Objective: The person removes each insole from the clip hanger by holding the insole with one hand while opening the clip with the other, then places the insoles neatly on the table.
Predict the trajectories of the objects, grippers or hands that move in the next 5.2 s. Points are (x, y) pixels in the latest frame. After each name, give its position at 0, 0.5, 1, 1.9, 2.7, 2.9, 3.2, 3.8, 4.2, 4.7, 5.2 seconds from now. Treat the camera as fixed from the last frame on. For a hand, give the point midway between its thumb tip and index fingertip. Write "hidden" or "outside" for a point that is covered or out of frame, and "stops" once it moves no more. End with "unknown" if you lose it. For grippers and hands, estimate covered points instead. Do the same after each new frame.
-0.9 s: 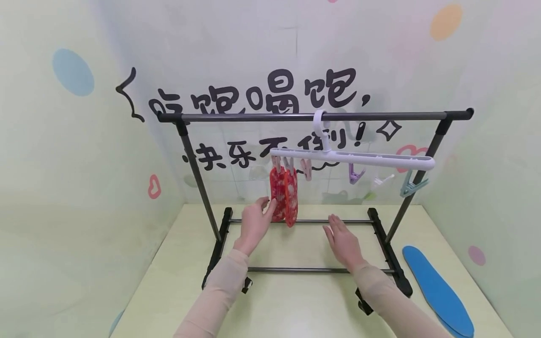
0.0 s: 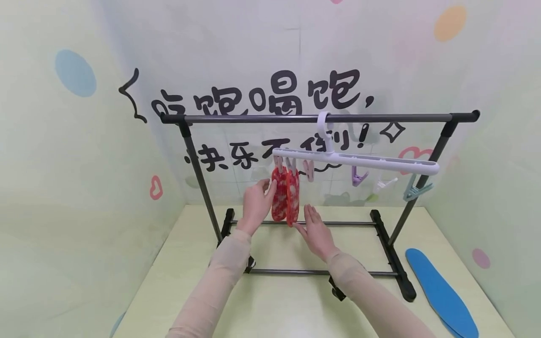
red patterned insole: (292, 197) (292, 197) (290, 197) (284, 206) (290, 208) (290, 208) (291, 208) (306, 209) (322, 212) (329, 208) (351, 210)
lavender clip hanger: (343, 159) (343, 159) (343, 159) (344, 154) (343, 152) (343, 152) (340, 153) (334, 149) (344, 154) stops
left hand: (266, 180) (267, 175) (272, 171) (283, 171) (282, 178) stops
right hand: (292, 215) (288, 214) (283, 208) (274, 216) (282, 222) (284, 223) (287, 225) (303, 228) (317, 227) (331, 226) (355, 231)

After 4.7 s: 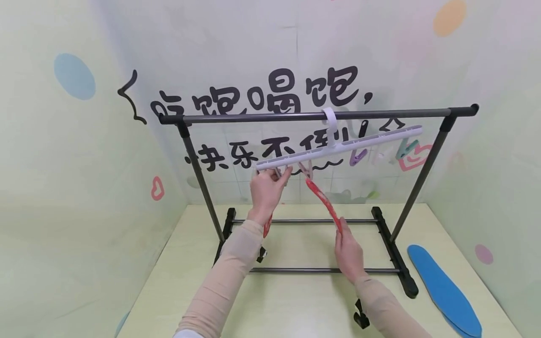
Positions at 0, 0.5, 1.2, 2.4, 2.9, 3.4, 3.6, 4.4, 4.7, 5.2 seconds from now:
red patterned insole: (329, 206) (351, 208) (377, 221) (437, 253) (447, 262) (441, 274) (445, 282) (450, 288) stops
left hand: (280, 175) (279, 175) (284, 192) (317, 211) (323, 219) (319, 220) (319, 220) (312, 221) (302, 219) (284, 213)
right hand: (331, 224) (356, 229) (382, 242) (449, 277) (460, 283) (446, 293) (441, 295) (424, 280) (399, 258) (360, 233)

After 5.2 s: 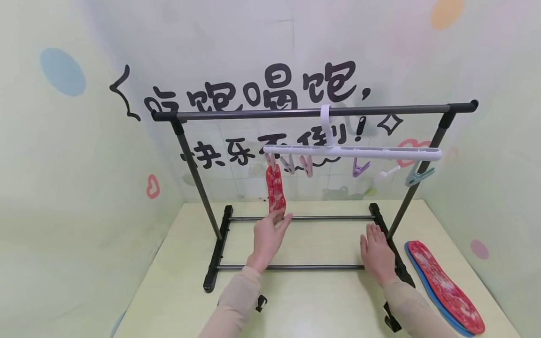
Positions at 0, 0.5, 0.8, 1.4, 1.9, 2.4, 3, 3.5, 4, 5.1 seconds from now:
red patterned insole: (276, 192) (276, 192) (276, 192) (276, 192) (276, 192) (276, 192) (252, 211) (251, 212) (257, 212) (282, 208)
lavender clip hanger: (343, 152) (343, 152) (343, 152) (343, 152) (343, 152) (337, 148) (337, 147) (337, 147) (336, 145) (333, 150)
left hand: (281, 212) (258, 205) (251, 202) (246, 191) (246, 180) (253, 174) (259, 178) (258, 179) (258, 178) (251, 171)
right hand: (357, 231) (319, 220) (306, 218) (279, 218) (267, 218) (261, 221) (258, 226) (259, 224) (267, 224) (286, 224)

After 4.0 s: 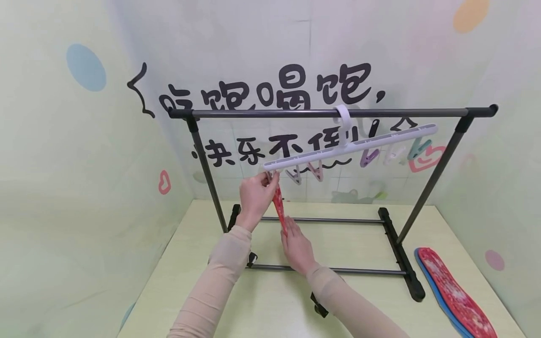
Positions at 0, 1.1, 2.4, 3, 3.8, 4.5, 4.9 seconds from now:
red patterned insole: (281, 210) (302, 207) (324, 208) (343, 216) (382, 237) (419, 250) (441, 261)
left hand: (270, 178) (263, 171) (281, 209) (293, 223) (310, 233) (324, 244) (329, 249)
right hand: (276, 224) (294, 225) (318, 224) (341, 232) (381, 252) (422, 266) (446, 276)

